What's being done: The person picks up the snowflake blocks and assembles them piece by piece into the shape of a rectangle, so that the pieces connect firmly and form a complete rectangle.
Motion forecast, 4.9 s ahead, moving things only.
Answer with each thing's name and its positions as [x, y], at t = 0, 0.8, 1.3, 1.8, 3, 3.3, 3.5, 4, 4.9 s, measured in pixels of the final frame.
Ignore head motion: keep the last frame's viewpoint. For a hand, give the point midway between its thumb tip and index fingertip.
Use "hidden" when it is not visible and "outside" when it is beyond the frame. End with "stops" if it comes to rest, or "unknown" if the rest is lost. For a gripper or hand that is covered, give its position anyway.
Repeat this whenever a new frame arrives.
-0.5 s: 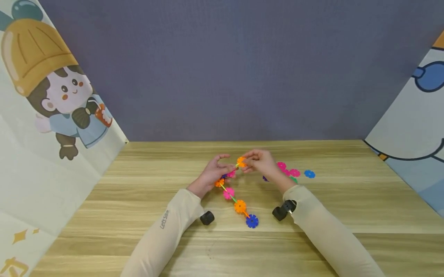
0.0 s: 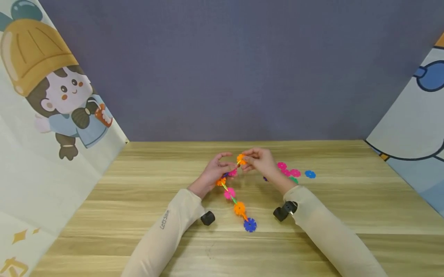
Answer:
multicolored snowflake block chain: [222, 182] [222, 193] [220, 192] [220, 193] [222, 192] [225, 191] [227, 193] [229, 192] [225, 192]
purple snowflake block: [265, 178] [265, 178] [265, 178] [267, 177] [258, 171] [250, 165] [245, 165] [241, 162] [238, 163]
right hand: [245, 158] [254, 162] [269, 173] [269, 178] [264, 171] [256, 167] [251, 166] [247, 165] [243, 166]

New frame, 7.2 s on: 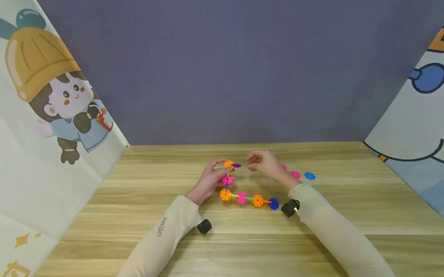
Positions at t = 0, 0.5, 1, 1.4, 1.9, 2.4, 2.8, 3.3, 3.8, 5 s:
multicolored snowflake block chain: [225, 195] [224, 198] [221, 200] [220, 200] [221, 200] [219, 202] [219, 203] [220, 203] stops
purple snowflake block: [237, 165] [234, 167] [231, 169] [231, 168] [232, 169] [231, 171] [230, 172] [229, 172] [231, 171] [233, 170]
red snowflake block: hidden [262, 166] [263, 165] [263, 164] [263, 165] [263, 169] [258, 170] [255, 170] [249, 169] [241, 168]
right hand: [249, 165] [260, 161] [265, 159] [266, 163] [269, 167] [268, 172] [265, 174] [262, 173] [255, 169] [246, 169]

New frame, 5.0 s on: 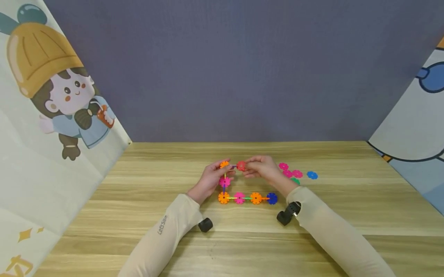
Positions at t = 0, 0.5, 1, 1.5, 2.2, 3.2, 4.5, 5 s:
multicolored snowflake block chain: [223, 198] [225, 197] [226, 199] [226, 201] [227, 200] [229, 202] stops
right hand: [247, 166] [246, 165] [246, 166] [247, 167] [246, 167] [263, 163] [275, 174] [276, 176]

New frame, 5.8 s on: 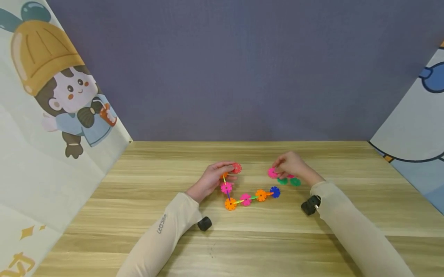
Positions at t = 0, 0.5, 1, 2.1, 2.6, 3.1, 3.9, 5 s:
pink snowflake block: [273, 172] [266, 169] [259, 169] [247, 168] [246, 169] [247, 168] [243, 172] [237, 170]
right hand: [277, 171] [270, 168] [263, 167] [252, 169] [251, 170] [251, 170] [264, 171] [283, 180]

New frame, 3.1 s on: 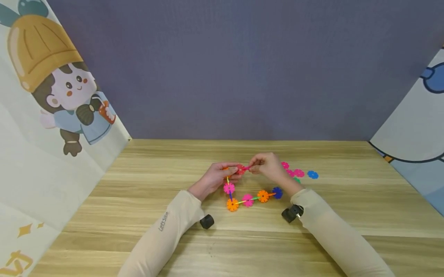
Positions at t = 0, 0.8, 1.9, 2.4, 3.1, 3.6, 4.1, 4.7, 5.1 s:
multicolored snowflake block chain: [232, 205] [231, 210] [229, 208] [229, 208] [230, 210] [229, 211] [227, 211] stops
red snowflake block: [241, 169] [236, 174] [232, 174] [230, 172] [229, 174] [229, 176] [226, 176] stops
pink snowflake block: [247, 168] [243, 171] [237, 169] [236, 167] [234, 169] [235, 170] stops
green snowflake block: [283, 180] [283, 180] [283, 180] [284, 179] [280, 177] [268, 170] [250, 171] [242, 168] [240, 169]
right hand: [251, 169] [264, 171] [283, 180] [284, 181] [281, 180] [269, 172] [253, 169] [247, 167] [245, 167]

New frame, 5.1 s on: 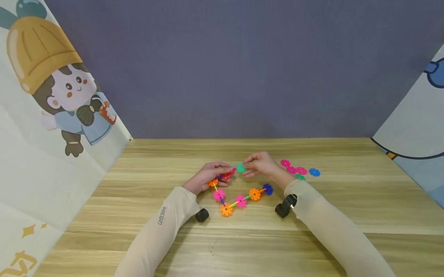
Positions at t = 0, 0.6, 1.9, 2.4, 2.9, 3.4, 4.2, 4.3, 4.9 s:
pink snowflake block: [285, 163] [285, 163] [285, 163] [285, 163] [285, 163] [284, 163] [284, 162] [283, 162] [270, 165]
right hand: [245, 165] [242, 167] [252, 163] [272, 158] [284, 158] [288, 162] [288, 164] [287, 163] [275, 165]

